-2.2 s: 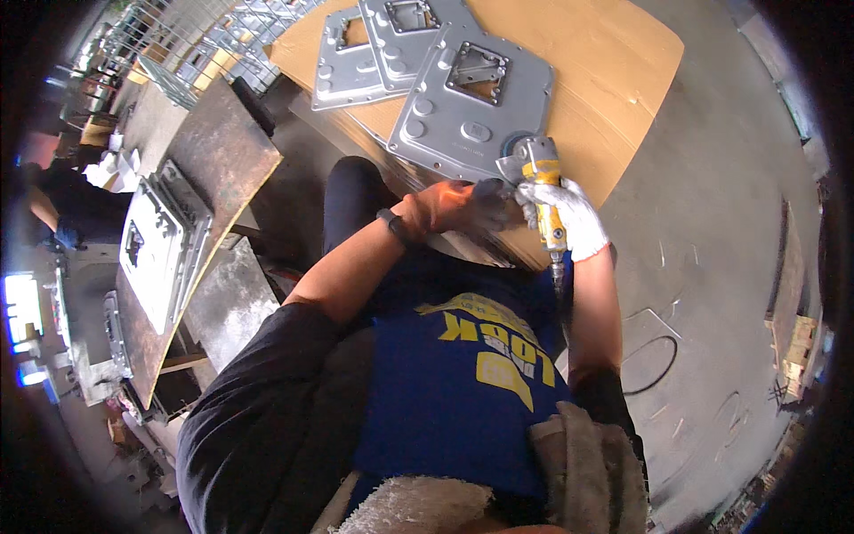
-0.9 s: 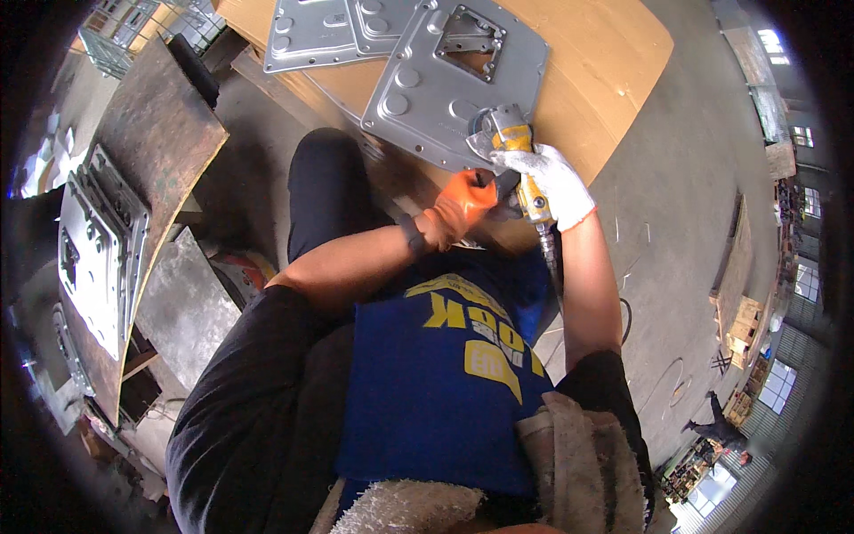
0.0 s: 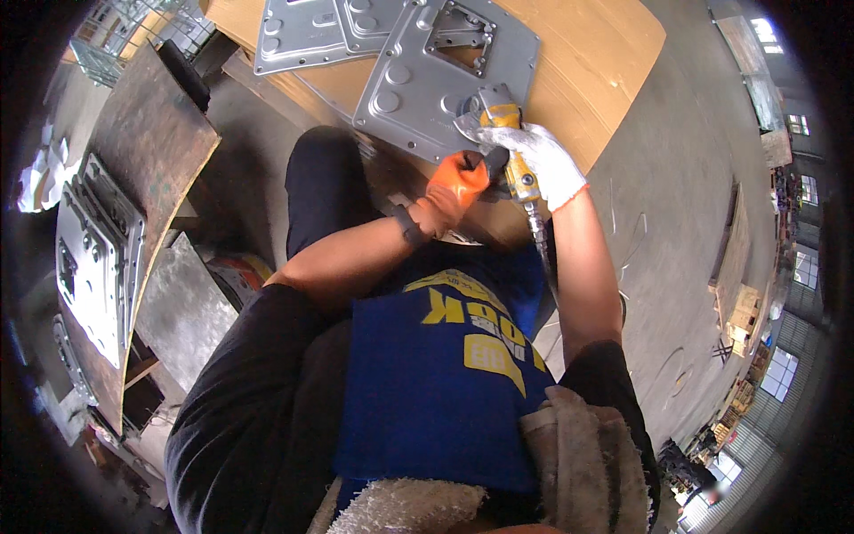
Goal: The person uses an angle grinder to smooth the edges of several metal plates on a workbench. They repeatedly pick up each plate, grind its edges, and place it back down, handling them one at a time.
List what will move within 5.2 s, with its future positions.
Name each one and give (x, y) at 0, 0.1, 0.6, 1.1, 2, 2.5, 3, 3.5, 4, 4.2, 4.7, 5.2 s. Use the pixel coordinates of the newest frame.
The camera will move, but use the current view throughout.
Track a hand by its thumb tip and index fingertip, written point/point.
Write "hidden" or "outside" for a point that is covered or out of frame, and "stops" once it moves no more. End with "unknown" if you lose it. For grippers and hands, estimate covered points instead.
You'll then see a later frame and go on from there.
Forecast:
yellow angle grinder: (507, 136) (505, 132) (509, 135) (507, 138) (511, 143) (508, 137) (514, 147) (573, 152) (558, 145) stops
gray metal plate with square cutout: (447, 76) (447, 76) (447, 76) (447, 76) (447, 76) (447, 76) (447, 76) (453, 70) (375, 84) (177, 179) (77, 268) (93, 251)
left hand: (489, 164)/(497, 162) (493, 158)/(499, 160) (494, 164)/(498, 164) (494, 170)/(500, 167) (498, 176)/(500, 176) (494, 163)/(492, 171) (478, 165)/(477, 156) (486, 86)/(463, 60) (378, 39)/(360, 34) (166, 133)/(163, 112) (69, 250)/(68, 255) (75, 247)/(70, 245)
right hand: (495, 133)/(485, 133) (496, 127)/(483, 127) (497, 132)/(485, 135) (497, 136)/(486, 136) (501, 139)/(489, 135) (499, 134)/(485, 132) (503, 139)/(493, 134) (584, 143)/(570, 134) (567, 128)/(558, 122) (570, 130)/(560, 124) (573, 130)/(562, 127) (562, 133)/(552, 130)

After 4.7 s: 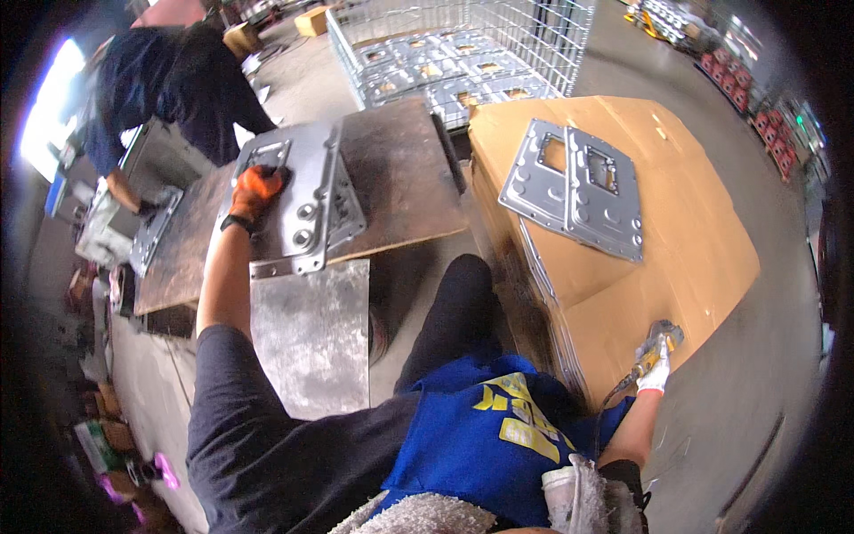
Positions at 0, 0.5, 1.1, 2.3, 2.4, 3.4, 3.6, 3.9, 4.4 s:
yellow angle grinder: (653, 352) (652, 350) (656, 348) (649, 362) (644, 363) (615, 306) (615, 314) stops
gray metal plate with square cutout: (283, 194) (280, 197) (323, 198) stops
gray metal plate with square cutout: (603, 194) (603, 194) (615, 208) (594, 266) stops
left hand: (280, 174)/(270, 175) (262, 176)/(256, 169) (598, 184)/(599, 172) (612, 356)/(613, 349) (611, 364)/(613, 357) (615, 324)/(609, 327) (612, 334)/(610, 334) (603, 331)/(608, 334) (608, 340)/(602, 344)
right hand: (666, 339)/(659, 336) (658, 340)/(652, 337) (658, 343)/(650, 339) (649, 358)/(641, 354) (644, 358)/(638, 354) (612, 307)/(602, 309) stops

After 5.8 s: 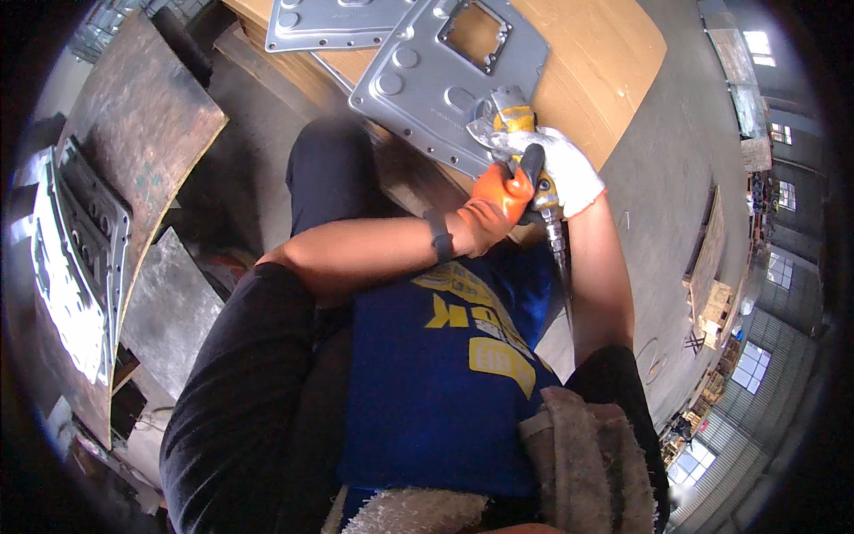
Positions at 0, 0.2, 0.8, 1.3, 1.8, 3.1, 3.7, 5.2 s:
yellow angle grinder: (522, 140) (517, 135) (524, 141) (523, 143) (515, 134) (520, 147) (503, 135) (578, 164)
left hand: (528, 163)/(530, 166) (521, 159)/(526, 160) (527, 169)/(534, 165) (526, 169)/(533, 166) (530, 157)/(534, 167) (527, 175)/(528, 178) (517, 166)/(523, 164) (491, 91)/(470, 61)
right hand: (517, 131)/(500, 134) (512, 130)/(494, 131) (519, 137)/(503, 137) (514, 138)/(501, 141) (510, 128)/(497, 131) (516, 144)/(499, 144) (500, 135)/(483, 134) (584, 155)/(570, 145)

